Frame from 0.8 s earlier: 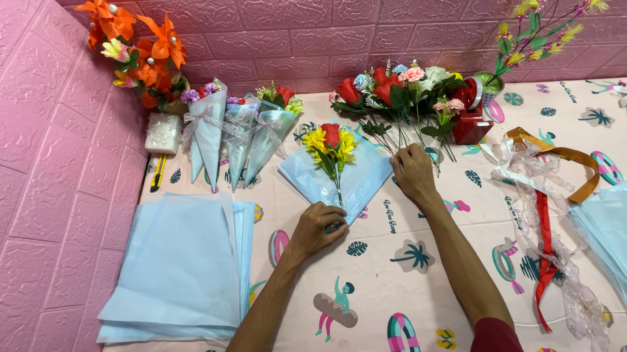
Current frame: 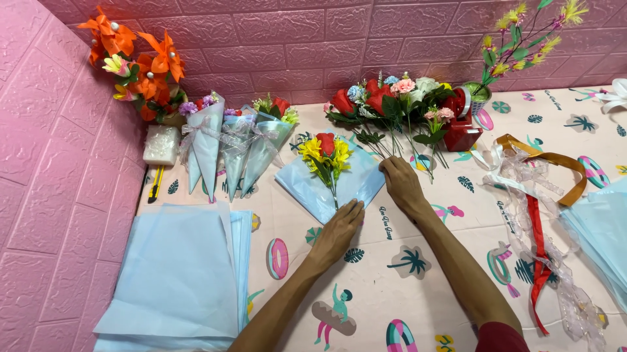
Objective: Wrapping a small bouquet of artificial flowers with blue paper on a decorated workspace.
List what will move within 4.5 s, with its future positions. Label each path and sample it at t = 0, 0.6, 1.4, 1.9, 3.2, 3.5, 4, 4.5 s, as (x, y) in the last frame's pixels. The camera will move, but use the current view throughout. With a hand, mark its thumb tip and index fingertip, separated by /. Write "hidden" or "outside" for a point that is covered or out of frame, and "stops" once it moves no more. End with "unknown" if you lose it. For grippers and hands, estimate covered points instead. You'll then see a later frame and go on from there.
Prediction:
left hand: (351, 226)/(364, 211) (373, 246)/(365, 209) stops
right hand: (385, 169)/(381, 171) (369, 184)/(383, 170) (367, 188)/(379, 171) (373, 185)/(381, 170) (478, 146)/(479, 146) (385, 179)/(404, 139) (361, 181)/(358, 177) (361, 181)/(358, 178)

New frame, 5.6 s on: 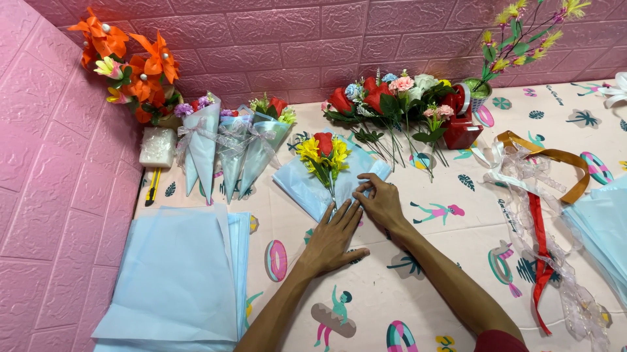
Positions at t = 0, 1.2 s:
right hand: (355, 193)/(356, 179) (373, 178)/(374, 165)

